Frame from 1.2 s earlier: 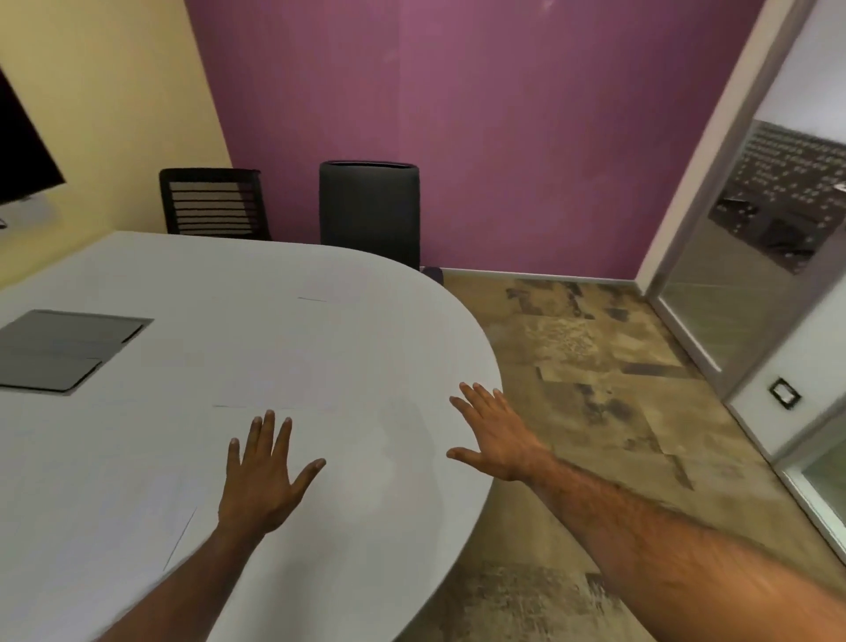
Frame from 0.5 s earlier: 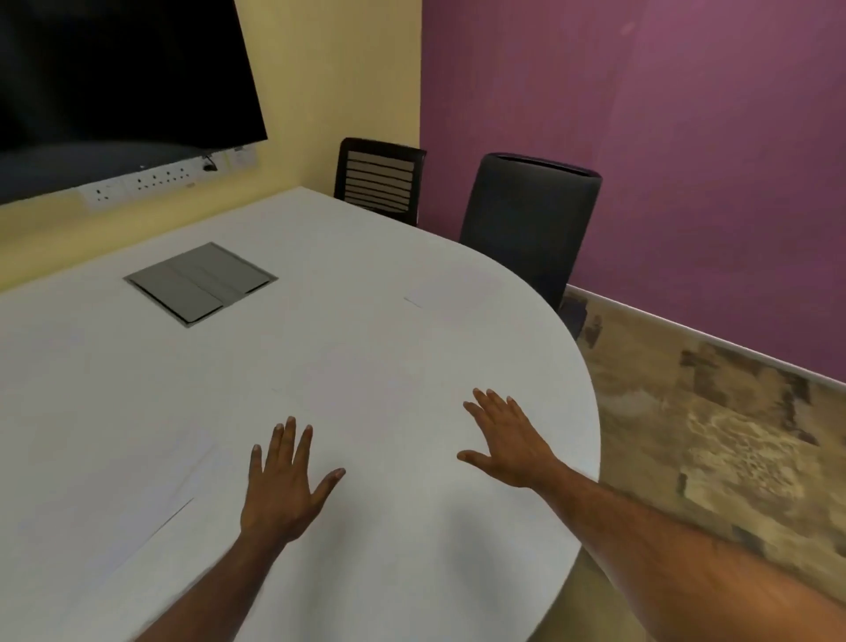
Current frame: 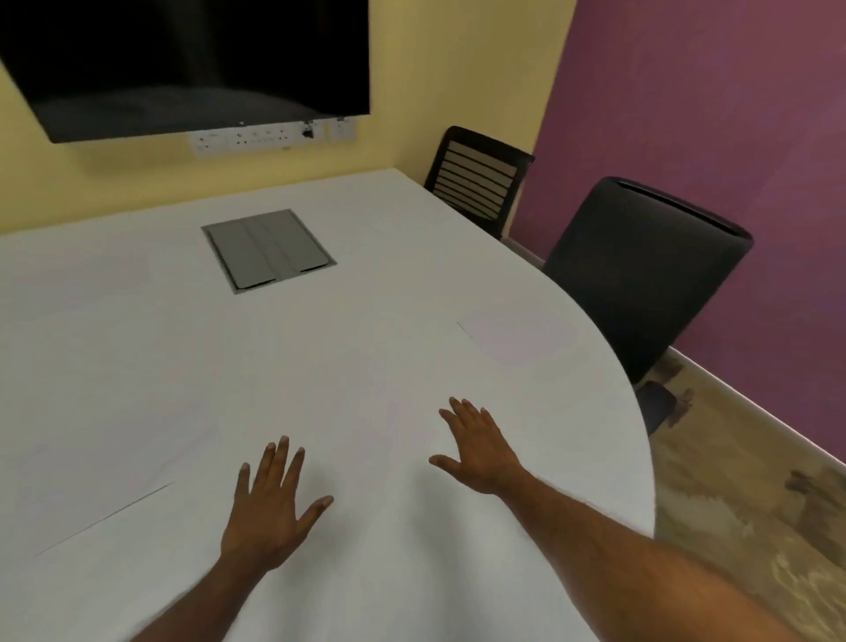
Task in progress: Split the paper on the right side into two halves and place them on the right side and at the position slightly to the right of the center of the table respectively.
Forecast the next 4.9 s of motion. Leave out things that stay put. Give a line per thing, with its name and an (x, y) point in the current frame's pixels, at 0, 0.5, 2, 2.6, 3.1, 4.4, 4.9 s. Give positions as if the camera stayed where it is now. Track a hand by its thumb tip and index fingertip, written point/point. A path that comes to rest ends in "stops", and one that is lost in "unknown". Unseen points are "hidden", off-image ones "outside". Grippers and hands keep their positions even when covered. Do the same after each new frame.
white sheet of paper: (374, 413) (374, 413) (373, 417) (427, 435) (534, 448) (685, 340) (706, 281)
left hand: (326, 495)/(295, 447) (347, 456)/(308, 430) (340, 439)/(307, 412) (378, 427)/(374, 430) (478, 432)/(462, 448) (646, 332)/(645, 342) (680, 280)/(680, 290)
right hand: (432, 454)/(445, 406) (399, 412)/(404, 377) (401, 394)/(403, 388) (475, 424)/(473, 421) (587, 437)/(588, 442) (712, 320)/(711, 325) (719, 259)/(715, 265)

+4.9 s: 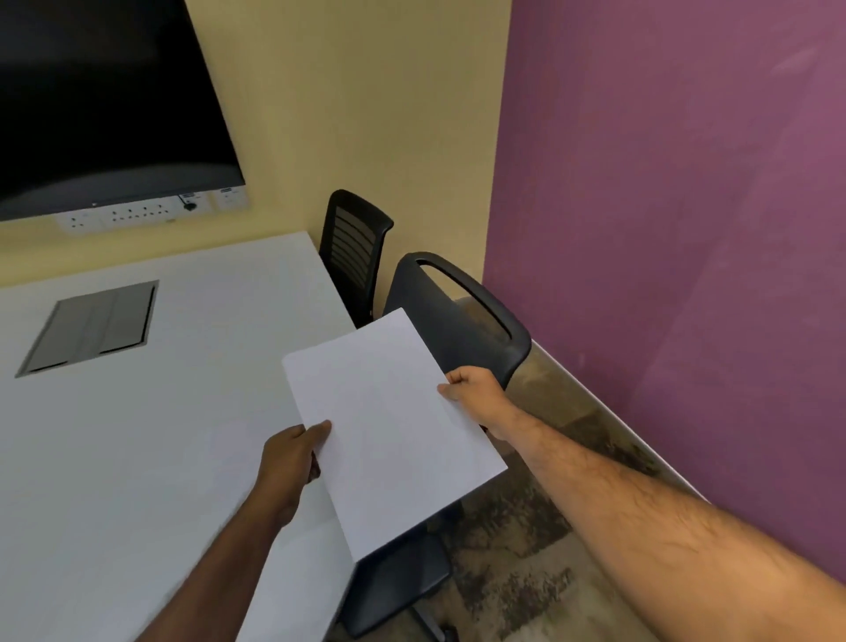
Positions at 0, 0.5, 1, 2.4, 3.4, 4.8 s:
white sheet of paper: (390, 426) (415, 333) (437, 272) (369, 228) (288, 251) (261, 286)
left hand: (329, 426)/(326, 442) (356, 336)/(347, 356) (390, 277)/(395, 288) (350, 240)/(354, 242) (280, 264)/(287, 262) (285, 293)/(252, 309)
right hand: (440, 387)/(443, 394) (445, 291)/(447, 296) (456, 243)/(461, 246) (364, 205)/(367, 209) (288, 235)/(288, 238) (265, 276)/(253, 271)

